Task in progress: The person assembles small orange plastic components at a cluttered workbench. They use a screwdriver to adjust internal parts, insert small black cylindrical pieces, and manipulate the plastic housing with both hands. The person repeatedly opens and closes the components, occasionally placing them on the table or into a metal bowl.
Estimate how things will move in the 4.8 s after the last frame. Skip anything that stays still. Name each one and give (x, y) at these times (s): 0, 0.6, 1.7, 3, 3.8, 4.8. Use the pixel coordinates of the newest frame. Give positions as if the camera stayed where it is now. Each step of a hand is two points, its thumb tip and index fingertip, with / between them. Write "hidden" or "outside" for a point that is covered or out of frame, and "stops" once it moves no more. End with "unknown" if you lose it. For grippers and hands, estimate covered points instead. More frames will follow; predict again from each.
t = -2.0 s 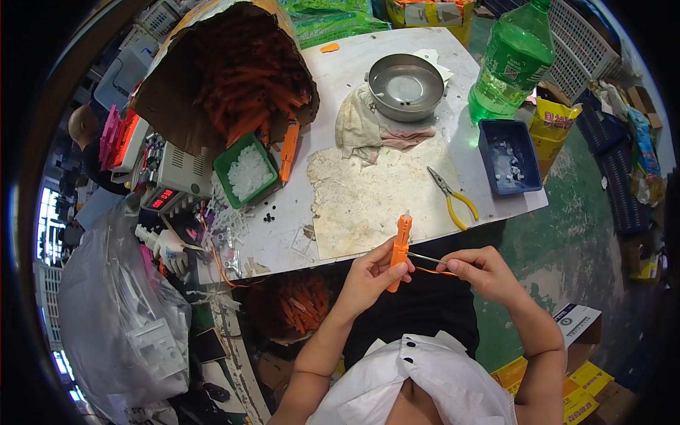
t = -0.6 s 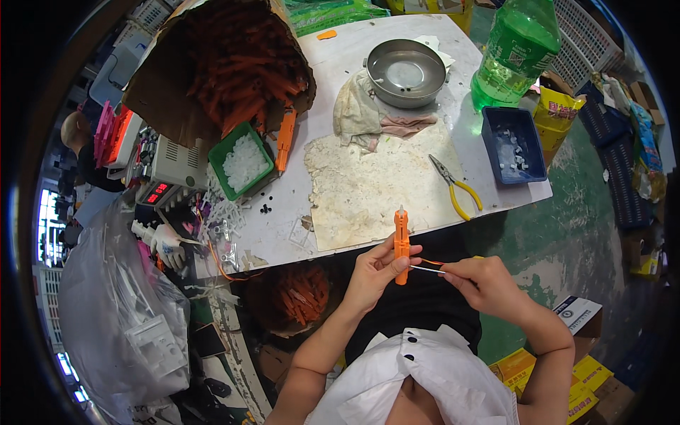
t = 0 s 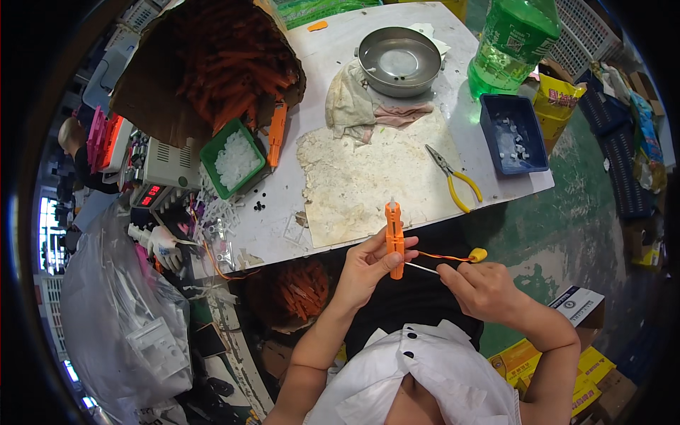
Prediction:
orange housing base with internal mechanism: (395, 241) (421, 278) (379, 267) stops
orange housing cover: (397, 241) (421, 280) (382, 268) stops
small screwdriver with clear and blue handle: (437, 272) (463, 249) (432, 266) (430, 268) (429, 271) (429, 276)
left hand: (399, 255)/(400, 222) (404, 276)/(418, 252) (384, 282)/(381, 246) (376, 275)/(381, 252) stops
right hand: (448, 282)/(445, 271) (450, 256)/(441, 257) (442, 274)/(436, 262) (436, 280)/(430, 264) (442, 279)/(432, 268) (437, 284)/(432, 271)

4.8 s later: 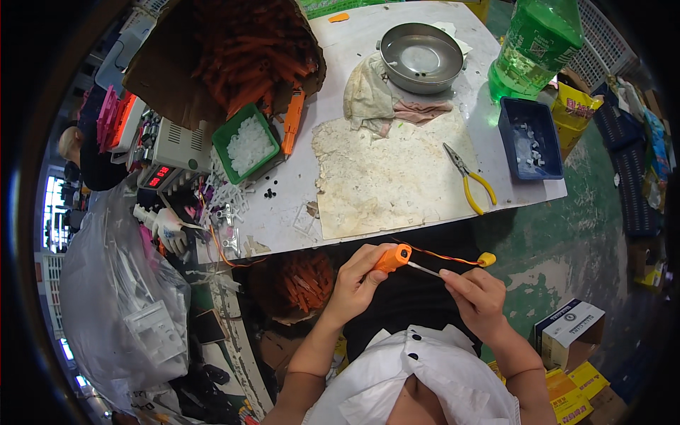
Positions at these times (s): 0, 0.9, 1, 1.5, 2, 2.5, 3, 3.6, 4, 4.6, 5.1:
orange housing base with internal mechanism: (392, 258) (394, 258) (387, 249) (396, 255) (396, 251) (390, 246) (397, 251) (384, 240) (382, 238) (369, 199) (376, 203)
orange housing cover: (394, 259) (396, 259) (389, 250) (397, 255) (398, 251) (392, 246) (399, 251) (386, 239) (385, 236) (370, 196) (376, 200)
small screwdriver with clear and blue handle: (439, 275) (442, 272) (444, 262) (436, 266) (433, 269) (435, 273) (437, 272) (430, 273) (426, 269) (421, 159) (416, 156)
left hand: (390, 272)/(393, 245) (391, 271)/(393, 244) (389, 265)/(389, 239) (398, 266)/(398, 236) (400, 268)/(393, 232) (393, 251)/(396, 230) (402, 259)/(401, 235) (389, 248)/(390, 227) (388, 246)/(387, 226) (367, 203)/(371, 184) (330, 213)/(311, 189)
right hand: (446, 284)/(442, 270) (448, 281)/(443, 266) (453, 272)/(450, 255) (445, 276)/(436, 261) (455, 283)/(435, 263) (443, 282)/(432, 268) (448, 278)/(434, 265) (440, 282)/(430, 271) (447, 284)/(428, 265) (423, 177)/(421, 157) (397, 209)/(391, 189)

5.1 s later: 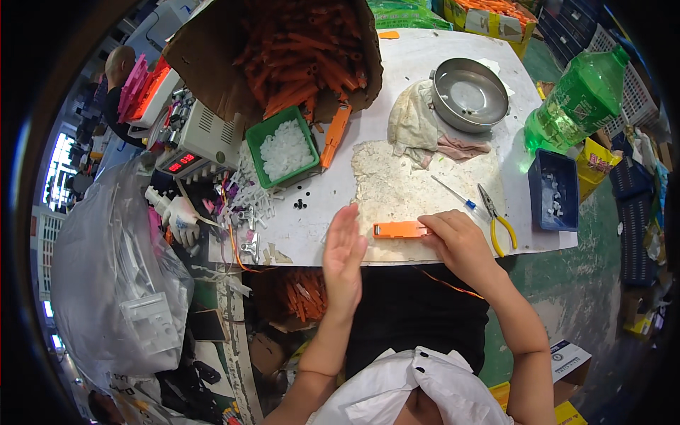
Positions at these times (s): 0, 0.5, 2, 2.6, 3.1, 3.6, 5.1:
orange housing cover: (408, 228) (420, 194) stops
left hand: (363, 235)/(345, 206) (380, 248)/(371, 216) (385, 246)/(383, 226) (383, 246)/(384, 224) (383, 247)/(389, 226) (393, 258)/(408, 243) (387, 255)/(410, 238)
right hand: (427, 240)/(424, 220) (436, 210)/(438, 189) (414, 249)/(414, 237) (415, 246)/(417, 236) (418, 248)/(418, 229) (417, 248)/(415, 231) (423, 248)/(422, 229)

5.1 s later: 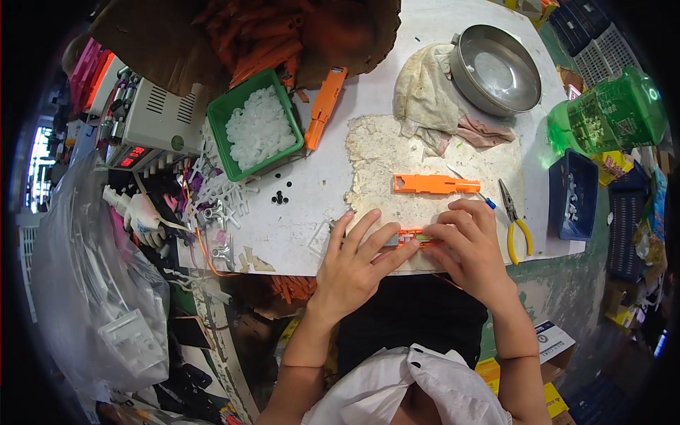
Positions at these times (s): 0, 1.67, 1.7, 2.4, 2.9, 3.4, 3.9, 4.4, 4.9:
small silver motor: (391, 240) (389, 241) (388, 241) (393, 241) (390, 238) (426, 309) (440, 357) (415, 313) (371, 290)
left hand: (387, 257)/(417, 241) (385, 260)/(391, 244) (385, 259)/(390, 243) (382, 257)/(384, 232) (379, 246)/(379, 227) (417, 310)/(412, 278) (436, 349)/(432, 324) (410, 306)/(404, 295) (369, 287)/(359, 275)
right hand: (431, 252)/(433, 232) (461, 256)/(468, 235) (461, 255)/(469, 234) (402, 257)/(406, 233) (399, 252)/(407, 231) (427, 316)/(440, 307) (438, 346)/(453, 346) (455, 297)/(470, 280) (469, 132)/(466, 127)

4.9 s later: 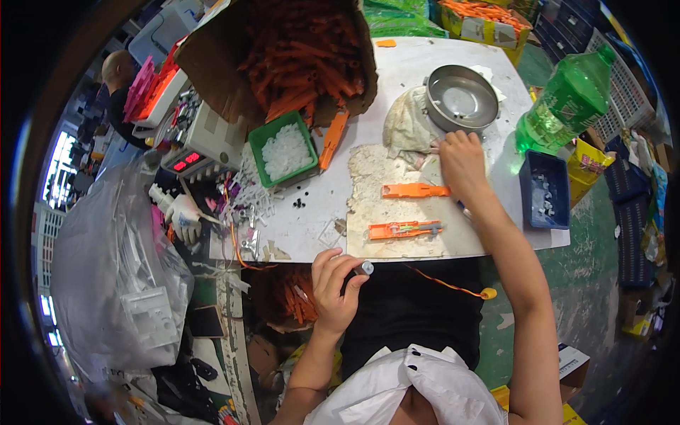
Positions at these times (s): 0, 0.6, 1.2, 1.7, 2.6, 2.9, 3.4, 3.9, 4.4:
small silver motor: (364, 269) (381, 235) (382, 235) hidden hidden (380, 231) stops
small white plastic gear: (392, 231) hidden hidden hidden (407, 252) (442, 279) (534, 298) hidden hidden
thin metal gear axle: hidden hidden hidden hidden (407, 251) (440, 278) (542, 285) (562, 280) hidden
left hand: (365, 273)/(357, 261) (379, 243)/(377, 228) (380, 244)/(380, 228) (385, 241)/(387, 229) (396, 255)/(397, 245) (426, 279)/(432, 273) (517, 297)/(526, 290) (462, 186)/(469, 174) (273, 153)/(270, 149)
right hand: (446, 154)/(444, 151) (421, 238)/(428, 222) (403, 247)/(406, 225) (401, 248)/(404, 226) (403, 264)/(416, 241) (438, 286)/(444, 272) (552, 276)/(545, 280) (572, 275)/(565, 275) (524, 257)/(518, 264)

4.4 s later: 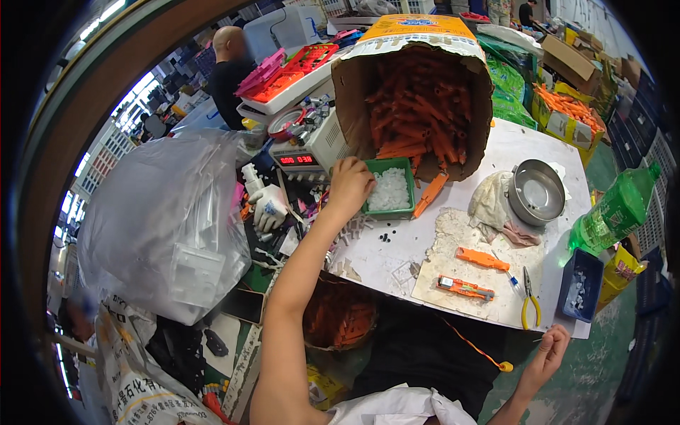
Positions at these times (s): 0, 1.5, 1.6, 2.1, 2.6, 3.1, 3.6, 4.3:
small white plastic gear: hidden (490, 315) (491, 316) (492, 315) (482, 317) (469, 293) hidden hidden
thin metal gear axle: hidden (497, 315) (498, 316) (494, 314) (484, 316) (470, 292) hidden hidden
left hand: (372, 185)/(371, 181) (481, 309)/(494, 312) (482, 310)/(495, 313) (482, 319)/(493, 317) (474, 322)/(480, 323) (447, 307)/(448, 295) (448, 324)/(453, 296) (447, 321)/(444, 286)
right hand: (550, 334)/(543, 341) (499, 308)/(508, 308) (499, 308)/(508, 309) (496, 307)/(502, 307) (488, 316)/(495, 310) (473, 293)/(479, 287) (461, 290)/(464, 282) (486, 267)/(487, 248)

